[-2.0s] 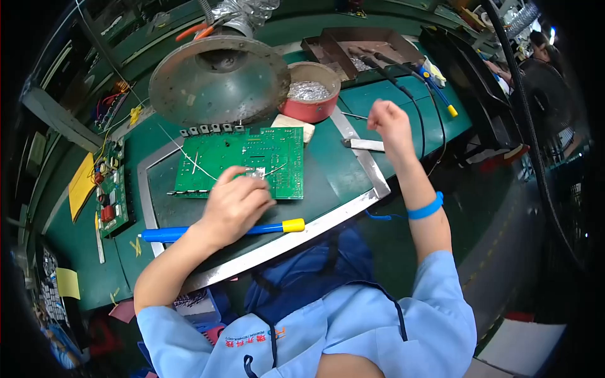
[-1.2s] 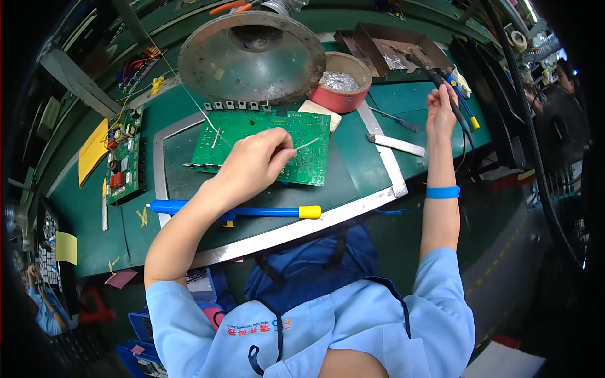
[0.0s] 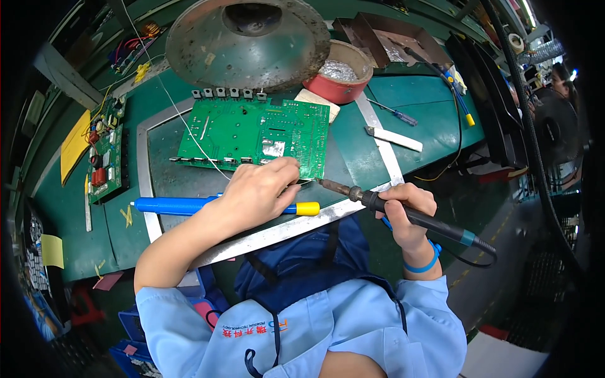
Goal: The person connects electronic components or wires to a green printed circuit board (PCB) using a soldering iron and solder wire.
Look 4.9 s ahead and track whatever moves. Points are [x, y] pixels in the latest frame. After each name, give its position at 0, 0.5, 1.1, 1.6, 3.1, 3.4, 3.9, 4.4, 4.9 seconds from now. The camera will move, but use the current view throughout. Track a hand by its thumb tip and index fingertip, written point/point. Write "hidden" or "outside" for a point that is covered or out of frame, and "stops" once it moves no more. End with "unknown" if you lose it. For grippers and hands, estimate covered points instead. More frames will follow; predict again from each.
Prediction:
black soldering iron with teal band: [402, 210] [399, 211] [399, 209] [405, 207] [392, 144] [397, 141] [400, 147] stops
green circuit board with red components and yellow wire: [108, 149] [108, 149] [108, 149] [108, 149] [108, 149] [108, 149] [108, 146] [107, 139] [62, 150]
thin silver solder wire: [210, 161] [210, 160] [211, 159] [210, 160] [155, 181] [156, 193] stops
left hand: [294, 190]/[287, 185] [295, 188]/[288, 183] [295, 187]/[290, 182] [290, 189]/[288, 185] [194, 227]/[189, 206] [96, 172]/[88, 168] [107, 195]/[105, 159] [94, 180]/[99, 158] [46, 187]/[44, 181]
right hand: [380, 202]/[383, 199] [376, 203]/[380, 199] [375, 204]/[380, 198] [386, 198]/[388, 195] [386, 144]/[390, 130] [389, 136]/[394, 122] [387, 140]/[392, 126] [381, 141]/[387, 128] [382, 140]/[388, 127]

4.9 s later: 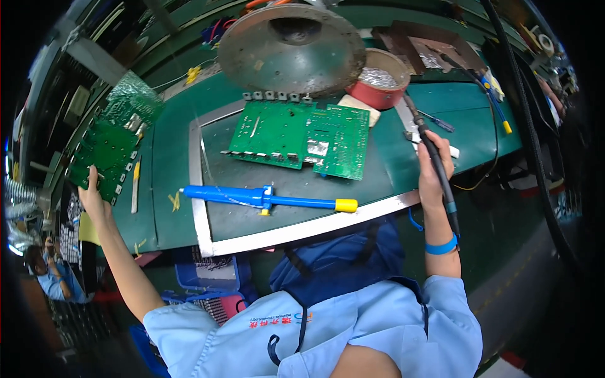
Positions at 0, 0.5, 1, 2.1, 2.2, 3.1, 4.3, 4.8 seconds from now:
green circuit board with red components and yellow wire: [115, 137] [165, 154] [166, 153] [156, 157] [157, 153] [148, 140] [165, 147] [164, 146]
left hand: [95, 168]/[93, 163] [134, 172]/[136, 170] [135, 167]/[138, 167] [125, 170]/[131, 169] [125, 168]/[131, 168] [118, 163]/[123, 158] [129, 157]/[136, 158] [130, 157]/[136, 159]

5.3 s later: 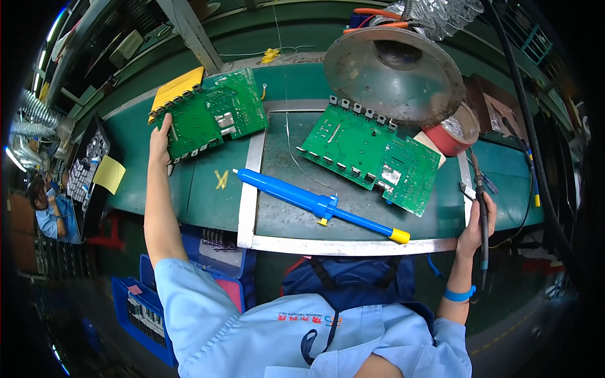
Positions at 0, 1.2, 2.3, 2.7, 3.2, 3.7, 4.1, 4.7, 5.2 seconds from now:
black soldering iron with teal band: [482, 208] [477, 213] [494, 206] [518, 177] [511, 137] [503, 131] stops
black soldering iron with fine tip: [517, 139] [517, 139] [517, 139] [517, 139] [517, 139] [517, 139] [517, 139] [531, 150] [513, 180]
green circuit board with red components and yellow wire: [215, 114] [233, 118] [227, 116] stops
thin silver solder wire: [291, 156] [291, 156] [350, 116] [350, 125] [348, 127] [346, 127] [353, 125] [351, 124] [350, 121]
left hand: [169, 113]/[175, 116] [203, 142]/[205, 133] [417, 163]/[416, 157] [409, 159]/[408, 154] [407, 165]/[407, 159] [404, 165]/[405, 160] [407, 164]/[406, 157] stops
right hand: [476, 202]/[483, 192] [469, 203]/[477, 192] [483, 189]/[483, 185] [512, 159]/[515, 166] [520, 140]/[515, 140] [538, 177]/[535, 173] [527, 153]/[519, 149] [535, 158]/[537, 153] [522, 190]/[518, 175]

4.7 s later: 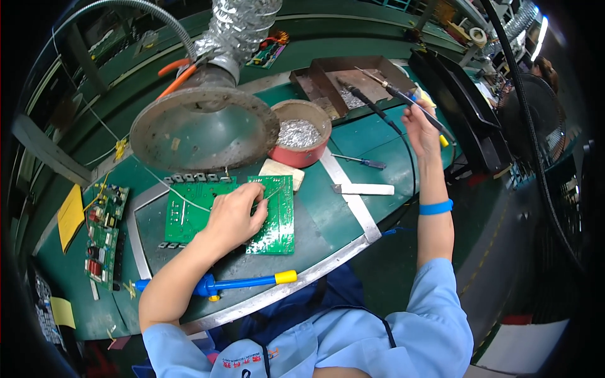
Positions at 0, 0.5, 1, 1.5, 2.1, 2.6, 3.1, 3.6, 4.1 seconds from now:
black soldering iron with fine tip: [408, 101] [394, 149] [386, 142] [391, 189] [365, 202] [353, 205] [346, 208] [343, 217] [344, 215]
right hand: [417, 107]/[417, 100] [410, 153]/[399, 139] [395, 139]/[383, 125] [366, 174]/[378, 176] [340, 192]/[342, 186] [325, 194]/[327, 189] [313, 207]/[324, 192] [308, 214]/[320, 200] [309, 212]/[322, 198]

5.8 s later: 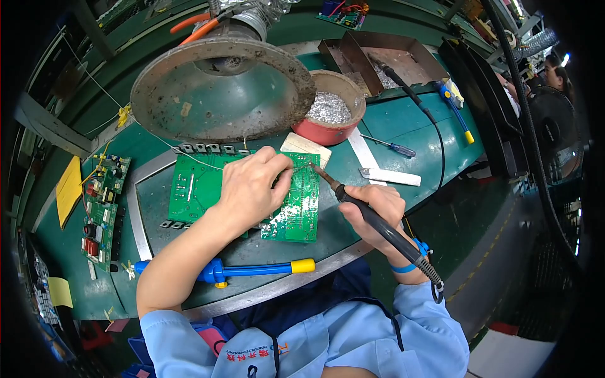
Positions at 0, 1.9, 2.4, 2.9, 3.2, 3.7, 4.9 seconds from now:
black soldering iron with fine tip: [369, 214] [370, 206] [370, 213] [370, 210] [371, 205] [396, 181] [378, 196]
right hand: [332, 210]/[350, 193] [335, 200]/[349, 185] [334, 208]/[351, 195] [336, 202]/[350, 188] [336, 197]/[350, 183] [359, 161]/[373, 149] [352, 182]/[354, 174]

